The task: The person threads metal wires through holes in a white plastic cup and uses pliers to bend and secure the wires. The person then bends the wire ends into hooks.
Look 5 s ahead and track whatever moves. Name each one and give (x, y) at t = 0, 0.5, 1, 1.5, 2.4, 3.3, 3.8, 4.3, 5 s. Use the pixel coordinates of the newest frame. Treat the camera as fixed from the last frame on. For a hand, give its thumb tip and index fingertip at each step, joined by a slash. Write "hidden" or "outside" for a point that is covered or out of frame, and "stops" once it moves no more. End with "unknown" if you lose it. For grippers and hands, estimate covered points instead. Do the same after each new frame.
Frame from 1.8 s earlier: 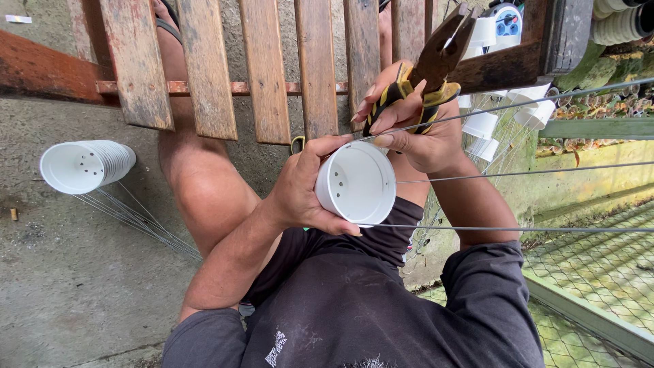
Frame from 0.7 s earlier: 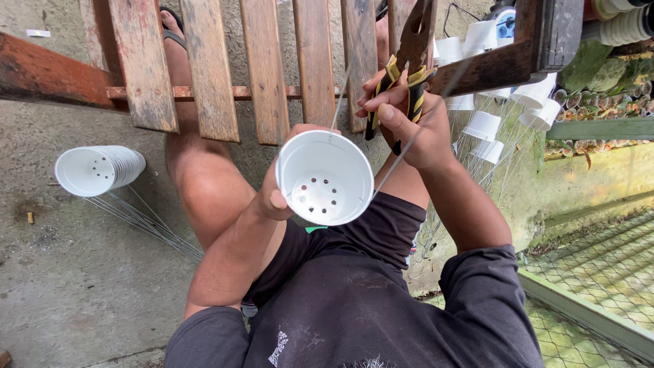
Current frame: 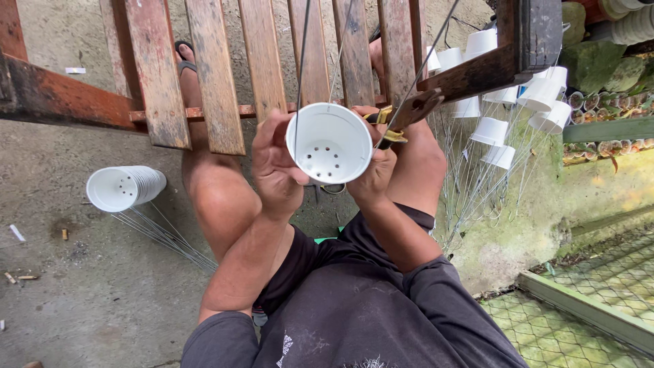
white plastic cup: (330, 144) (312, 137) (311, 142) (309, 145) (330, 162) (341, 182) stops
rusty pliers with yellow-black handles: (393, 118) (373, 149) (375, 183) (370, 195) (393, 108) (381, 127) stops
three-strand metal wire hanger: (340, 51) (357, 61) (332, 79) (319, 69) (453, 133) (485, 174) (473, 174) stops
left hand: (302, 186)/(278, 122) (347, 188)/(266, 108) (344, 192)/(280, 110) (336, 193)/(288, 114) (355, 195)/(307, 133) (358, 189)/(318, 146) (365, 192)/(319, 144) stops
right hand: (367, 150)/(350, 120) (337, 164)/(344, 131) (337, 182)/(346, 155) (334, 186)/(339, 170) (405, 110)/(404, 98) (395, 109)/(378, 92) (384, 105)/(379, 89) (389, 104)/(373, 88) (383, 104)/(378, 88)

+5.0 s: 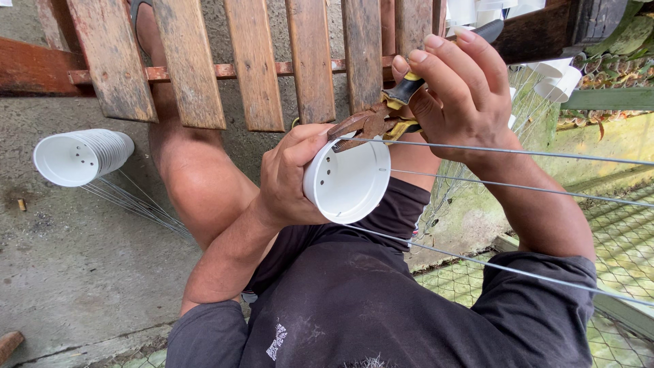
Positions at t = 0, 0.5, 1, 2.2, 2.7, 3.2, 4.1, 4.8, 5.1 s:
white plastic cup: (348, 180) (348, 180) (348, 181) (348, 182) (348, 183) (347, 187) (349, 194) stops
rusty pliers with yellow-black handles: (394, 112) (396, 114) (397, 114) (398, 113) (400, 115) (398, 120) (400, 123) stops
three-strand metal wire hanger: (511, 186) (513, 189) (514, 191) (516, 193) (516, 196) (517, 204) (517, 222) (517, 226) (518, 227)
left hand: (371, 193)/(325, 137) (368, 187)/(327, 141) (367, 189)/(328, 139) (368, 193)/(328, 142) (367, 191)/(331, 143) (366, 193)/(329, 146) (365, 196)/(330, 155) (366, 202)/(334, 157) (365, 199)/(332, 160)
right hand: (400, 80)/(399, 60) (409, 83)/(390, 65) (403, 80)/(391, 70) (414, 87)/(400, 65) (415, 85)/(398, 62) (407, 85)/(398, 76) (419, 90)/(415, 78) (428, 102)/(429, 100) (427, 104)/(430, 100)

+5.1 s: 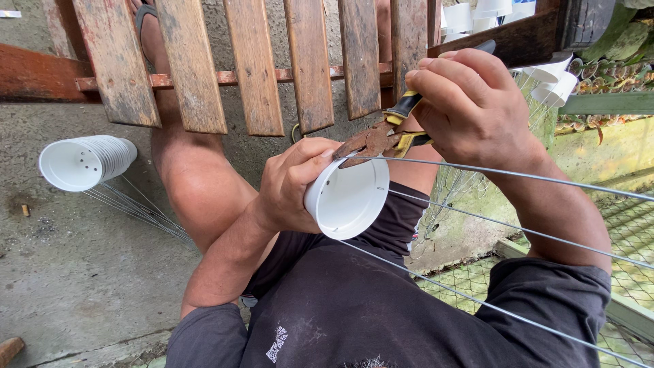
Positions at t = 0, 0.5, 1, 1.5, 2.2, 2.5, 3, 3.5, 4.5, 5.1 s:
white plastic cup: (348, 196) (349, 196) (346, 189) (347, 191) (349, 196) (349, 199) (350, 199) (347, 188) (337, 173) (335, 143)
rusty pliers with yellow-black handles: (396, 129) (398, 129) (398, 120) (398, 125) (399, 130) (400, 137) (400, 136) (397, 125) (403, 71) (405, 95)
three-strand metal wire hanger: (511, 225) (512, 225) (509, 213) (506, 218) (507, 228) (508, 234) (508, 234) (510, 216) (409, 52) (375, 41)
left hand: (363, 200)/(329, 162) (362, 199)/(332, 161) (363, 200)/(325, 147) (363, 194)/(328, 153) (362, 196)/(332, 158) (363, 201)/(334, 163) (364, 202)/(334, 163) (365, 203)/(331, 151) (334, 227)/(338, 142) (328, 203)/(304, 98)
right hand: (422, 107)/(424, 103) (421, 107)/(422, 103) (408, 100)/(406, 81) (402, 107)/(404, 90) (400, 120)/(412, 99) (401, 125)/(411, 100) (403, 127)/(416, 104) (409, 104)/(411, 92) (363, 118)/(365, 115) (390, 116)/(354, 97)

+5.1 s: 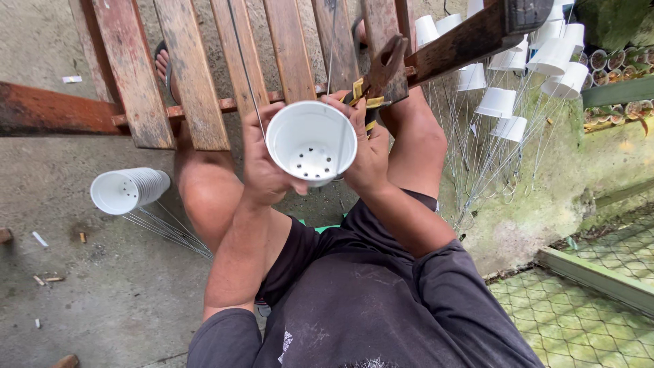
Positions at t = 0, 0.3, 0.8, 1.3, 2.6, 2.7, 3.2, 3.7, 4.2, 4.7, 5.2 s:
white plastic cup: (311, 142) (310, 124) (286, 142) (287, 141) (316, 164) (317, 163) (314, 161) (315, 162) (323, 172) (324, 181) (331, 188)
rusty pliers with yellow-black handles: (370, 94) (382, 101) (365, 150) (370, 145) (393, 99) (387, 102) (373, 104) (366, 107) (377, 137) (379, 146) (388, 150)
three-strand metal wire hanger: (331, 51) (302, 48) (238, 53) (239, 56) (460, 132) (461, 130) (446, 121) (449, 122) (463, 159) (465, 183) (468, 192)
left hand: (304, 193)/(279, 107) (304, 170)/(272, 96) (293, 201)/(276, 98) (310, 189)/(272, 109) (346, 191)/(289, 129) (348, 185)/(285, 128) (343, 180)/(284, 132) (345, 188)/(290, 133) (342, 199)/(311, 136) (340, 210)/(320, 144) (337, 214)/(333, 153)
right hand: (357, 114)/(328, 103) (358, 122)/(344, 96) (315, 175)/(329, 135) (317, 172)/(332, 132) (382, 111)/(388, 102) (389, 109)/(389, 99) (373, 107)/(377, 98) (368, 107)/(367, 99) (396, 148)/(377, 132) (400, 155)/(383, 142) (401, 164)/(389, 149)

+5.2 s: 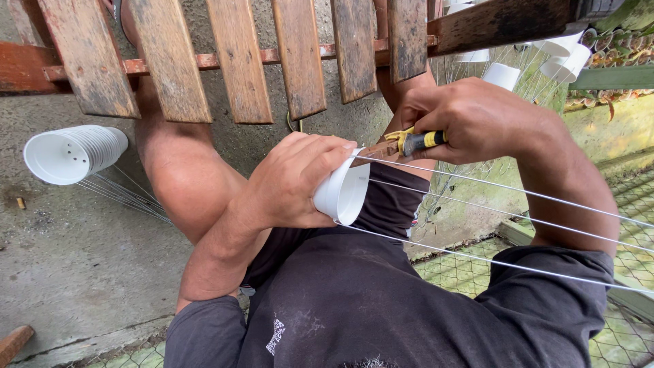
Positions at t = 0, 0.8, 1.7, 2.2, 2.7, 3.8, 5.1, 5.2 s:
white plastic cup: (342, 187) (338, 170) (344, 180) (344, 180) (342, 179) (343, 185) (339, 193) (339, 193)
rusty pliers with yellow-black handles: (406, 143) (415, 123) (394, 123) stops
three-strand metal wire hanger: (506, 213) (508, 174) (514, 184) (511, 180) (512, 179) (514, 193) (510, 211) (510, 211)
left hand: (345, 214)/(351, 149) (350, 212)/(332, 130) (348, 219)/(332, 142) (352, 223)/(333, 144) (350, 222)/(329, 143) (352, 223)/(331, 148) (353, 222)/(327, 156) (354, 223)/(326, 156)
right hand: (420, 160)/(407, 142) (429, 137)/(405, 119) (403, 108)/(391, 87) (403, 101)/(389, 88) (396, 102)/(384, 85) (391, 104)/(387, 92) (397, 106)/(396, 102) (401, 106)/(397, 102)

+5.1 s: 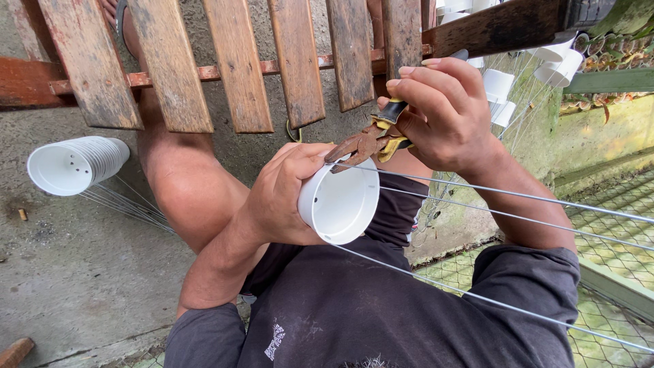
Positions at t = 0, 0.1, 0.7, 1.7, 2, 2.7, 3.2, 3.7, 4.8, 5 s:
rusty pliers with yellow-black handles: (387, 132) (387, 132) (386, 131) (392, 137) (392, 142) (394, 137) (394, 142) stops
three-strand metal wire hanger: (506, 215) (506, 215) (506, 213) (504, 234) (504, 232) (503, 225) (502, 234) stops
left hand: (353, 227)/(327, 164) (354, 229)/(326, 164) (356, 225)/(325, 158) (353, 235)/(328, 168) (349, 239)/(330, 169) (349, 243)/(326, 166) (350, 244)/(328, 169) (352, 242)/(326, 168) (351, 245)/(334, 173) (353, 244)/(337, 172)
right hand: (394, 114)/(392, 110) (398, 114)/(393, 110) (397, 110)/(382, 104) (395, 112)/(389, 100) (388, 115)/(390, 110) (400, 118)/(391, 109) (399, 115)/(404, 119) (391, 119)/(403, 119) (386, 121)/(388, 115) (387, 119)/(402, 123)

